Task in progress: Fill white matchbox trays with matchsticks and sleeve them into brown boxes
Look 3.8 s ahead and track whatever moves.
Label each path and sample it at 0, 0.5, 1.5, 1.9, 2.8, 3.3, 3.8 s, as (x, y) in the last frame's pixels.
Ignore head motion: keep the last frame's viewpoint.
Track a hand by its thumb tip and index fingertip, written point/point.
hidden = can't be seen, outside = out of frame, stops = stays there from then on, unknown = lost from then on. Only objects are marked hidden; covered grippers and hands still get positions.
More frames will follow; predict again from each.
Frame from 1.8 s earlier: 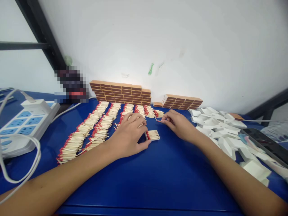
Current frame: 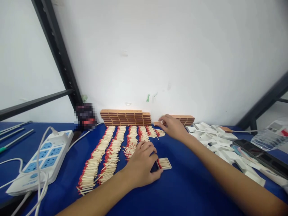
white matchbox tray: (164, 164) (162, 162) (159, 158) (158, 153) (158, 150) (157, 156) hidden
brown matchbox sleeve: (146, 114) (147, 114) (174, 148) (170, 154) (169, 150) (162, 156) (158, 120)
left hand: (163, 169)/(158, 162) (161, 166)/(157, 160) (158, 163)/(154, 156) (157, 158)/(153, 153) (157, 156)/(157, 147) (160, 165)/(155, 151) (151, 145)/(148, 144)
right hand: (159, 124)/(159, 123) (149, 113)/(149, 114) (177, 154)/(173, 144) (173, 161)/(170, 151) (172, 158)/(169, 146) (164, 163)/(157, 152) (162, 124)/(159, 121)

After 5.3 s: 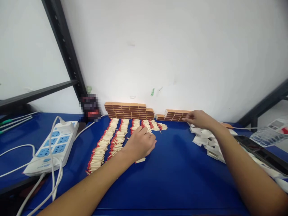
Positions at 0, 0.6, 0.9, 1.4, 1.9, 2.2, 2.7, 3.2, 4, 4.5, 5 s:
white matchbox tray: hidden (193, 130) (177, 129) (157, 150) (158, 151) (158, 149) (160, 152) (160, 151) (159, 150) (158, 149) (158, 147)
red-tipped matchstick: hidden hidden hidden hidden hidden (175, 139) (169, 137) (167, 135) (166, 136) (167, 137) (158, 150)
left hand: (155, 140)/(149, 141) (154, 140)/(150, 140) (155, 141)/(152, 140) (159, 157)/(157, 144) (156, 155)/(154, 149) (157, 155)/(155, 147) (159, 158)/(155, 151) (159, 157)/(155, 150) (158, 156)/(154, 149) (158, 154)/(153, 147) (158, 152)/(153, 146)
right hand: (181, 119)/(187, 122) (191, 132)/(192, 128) (173, 133)/(175, 129) (166, 128)/(166, 127) (167, 130)/(168, 131) (170, 132)/(169, 133) (169, 137)/(170, 137) (167, 134)/(167, 133) (168, 137)/(170, 136) (169, 135)/(170, 137) (161, 146)/(162, 147)

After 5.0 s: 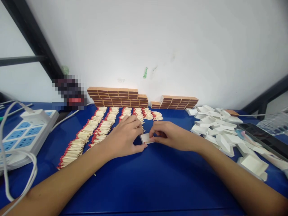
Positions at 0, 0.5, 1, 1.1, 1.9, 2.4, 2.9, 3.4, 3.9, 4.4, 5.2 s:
red-tipped matchstick: (159, 124) (159, 124) (156, 127) (151, 132) hidden hidden hidden hidden hidden hidden hidden
red-tipped matchstick: hidden hidden hidden hidden (157, 120) (148, 135) hidden hidden hidden hidden hidden
red-tipped matchstick: hidden hidden hidden hidden hidden hidden hidden (157, 119) (157, 121) (158, 122) (149, 131)
right hand: (152, 137)/(153, 139) (162, 124)/(164, 125) (158, 126)/(161, 129) (154, 131)/(157, 134) (159, 120)/(163, 123) (151, 133)/(156, 136) (157, 120)/(161, 123) (160, 120)/(162, 122) (160, 120)/(161, 120) (161, 121)/(162, 124) (153, 129)/(154, 132)

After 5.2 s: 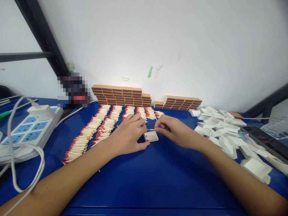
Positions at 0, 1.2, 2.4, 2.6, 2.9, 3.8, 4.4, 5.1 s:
right hand: (156, 128)/(157, 131) (157, 131)/(159, 135) (163, 119)/(164, 121) (164, 119)/(165, 121) (163, 120)/(165, 121) (164, 118)/(164, 119) (164, 119)/(165, 120) (161, 121)/(164, 122)

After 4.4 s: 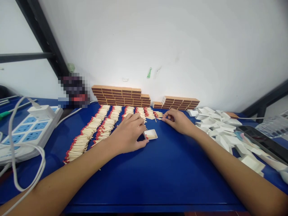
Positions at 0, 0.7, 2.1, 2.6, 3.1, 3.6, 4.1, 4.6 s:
red-tipped matchstick: hidden hidden (160, 118) (154, 125) hidden hidden hidden hidden
right hand: (163, 119)/(164, 120) (160, 121)/(163, 122) (163, 118)/(164, 119) (158, 124)/(159, 126) (162, 118)/(162, 119) (163, 118)/(163, 119) (161, 120)/(161, 122) (162, 118)/(162, 118)

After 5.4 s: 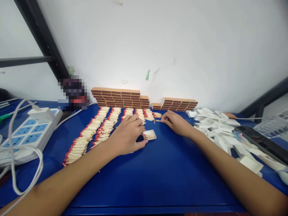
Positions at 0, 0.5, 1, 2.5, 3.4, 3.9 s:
red-tipped matchstick: (158, 121) (149, 130) hidden hidden hidden hidden
right hand: (162, 120)/(163, 122) (154, 127)/(156, 130) (161, 118)/(162, 120) (163, 119)/(163, 120) (160, 118)/(161, 119) (160, 118)/(160, 119)

